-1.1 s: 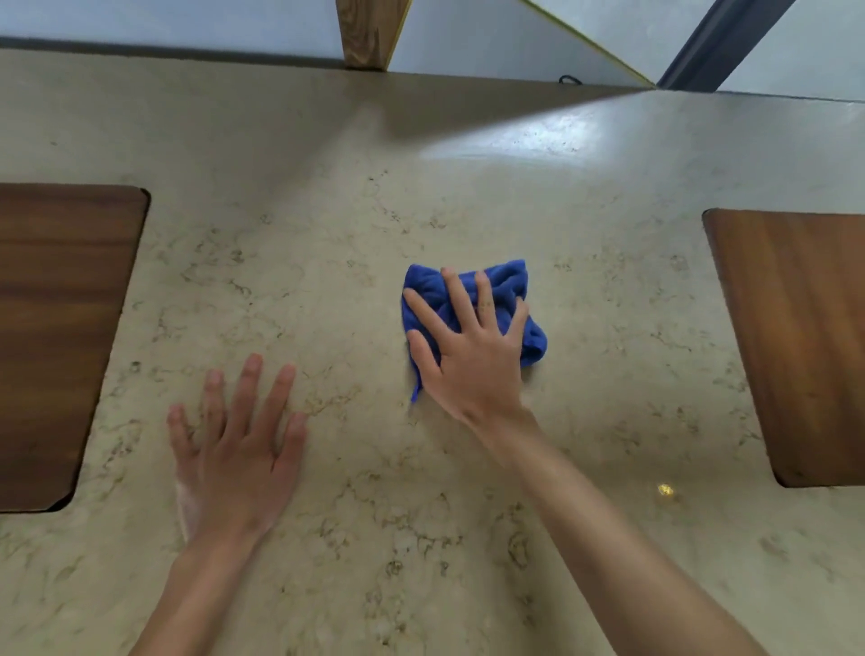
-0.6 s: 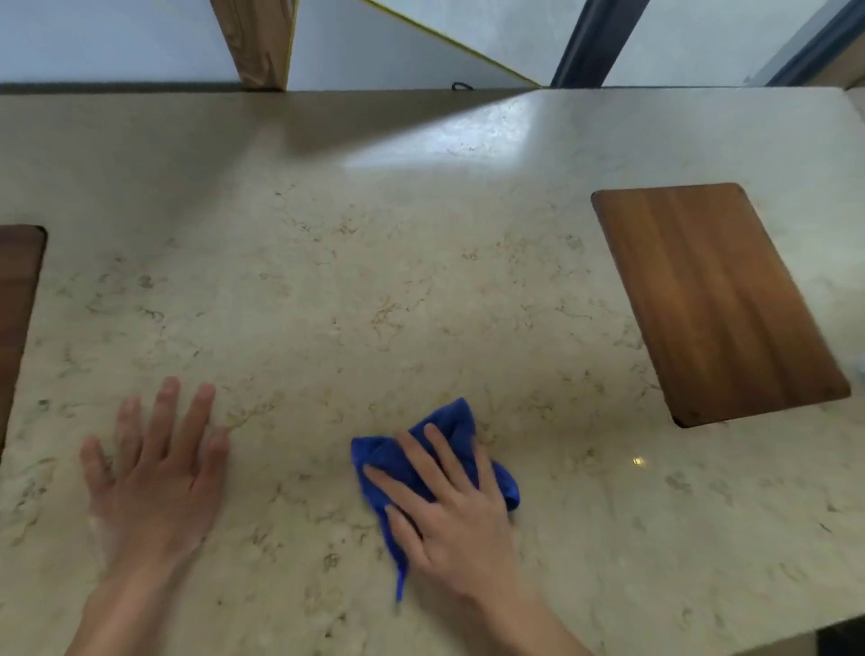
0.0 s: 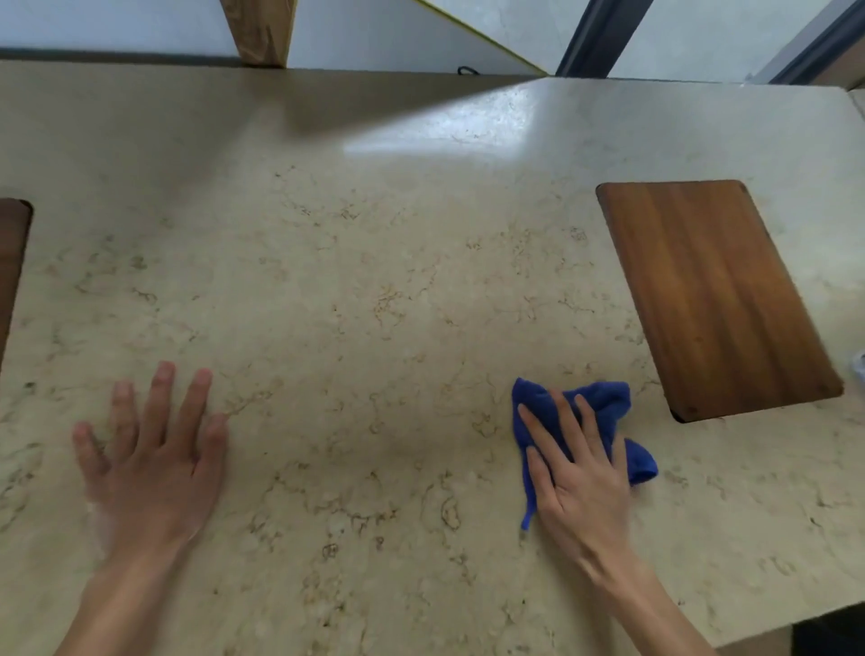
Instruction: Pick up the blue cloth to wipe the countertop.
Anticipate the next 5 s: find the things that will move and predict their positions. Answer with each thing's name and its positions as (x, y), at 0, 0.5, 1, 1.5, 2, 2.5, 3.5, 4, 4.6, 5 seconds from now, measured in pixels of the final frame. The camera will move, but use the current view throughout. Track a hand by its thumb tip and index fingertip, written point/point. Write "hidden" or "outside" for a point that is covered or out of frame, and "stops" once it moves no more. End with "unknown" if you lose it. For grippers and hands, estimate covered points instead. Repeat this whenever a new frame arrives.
blue cloth: (577, 440) (487, 382) (601, 286) (399, 189) (442, 266) (399, 484) (409, 449) (404, 444) (408, 450) (409, 453)
left hand: (212, 419)/(197, 374) (202, 419)/(191, 373) (207, 418)/(192, 368) (204, 416)/(186, 374) (210, 416)/(193, 372) (208, 418)/(180, 366) (366, 383)/(346, 385) (402, 499)/(380, 449) (399, 460)/(381, 405) (397, 470)/(378, 410)
right hand: (537, 451)/(533, 407) (456, 391)/(443, 352) (564, 278)/(559, 253) (364, 186)/(354, 163) (406, 273)/(398, 249) (338, 517)/(335, 465) (430, 373)/(447, 373) (451, 455)/(465, 442) (419, 444)/(413, 389) (418, 450)/(420, 387)

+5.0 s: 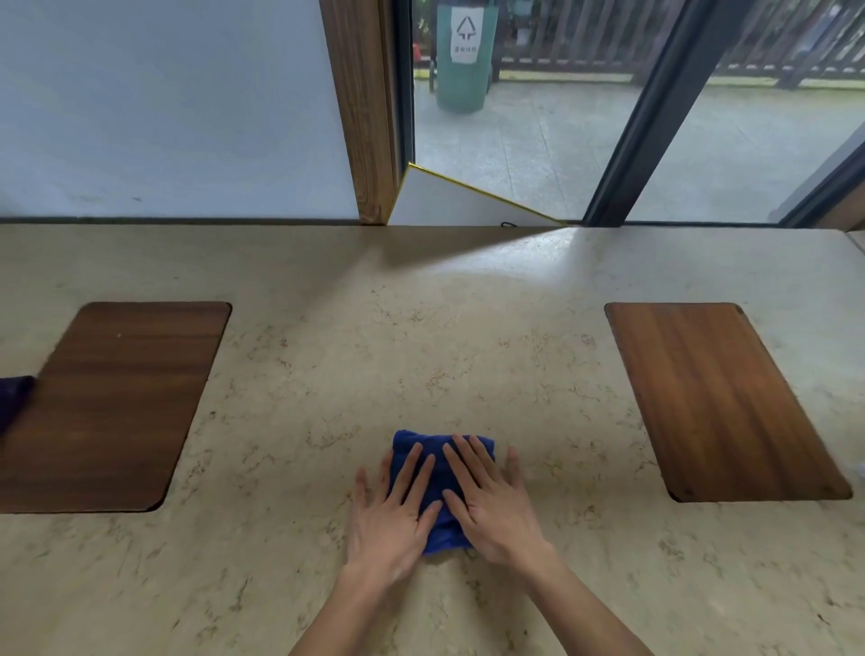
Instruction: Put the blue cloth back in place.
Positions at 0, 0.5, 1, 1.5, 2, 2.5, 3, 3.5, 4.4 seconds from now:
blue cloth: (442, 490) (444, 492) (443, 488) (310, 542) outside outside outside outside outside
left hand: (432, 500)/(423, 454) (407, 467)/(393, 458) (416, 473)/(423, 480) (249, 513)/(284, 480) outside outside outside outside outside
right hand: (449, 488)/(454, 441) (470, 466)/(499, 470) (463, 464)/(466, 459) (332, 501)/(319, 482) outside outside outside outside outside

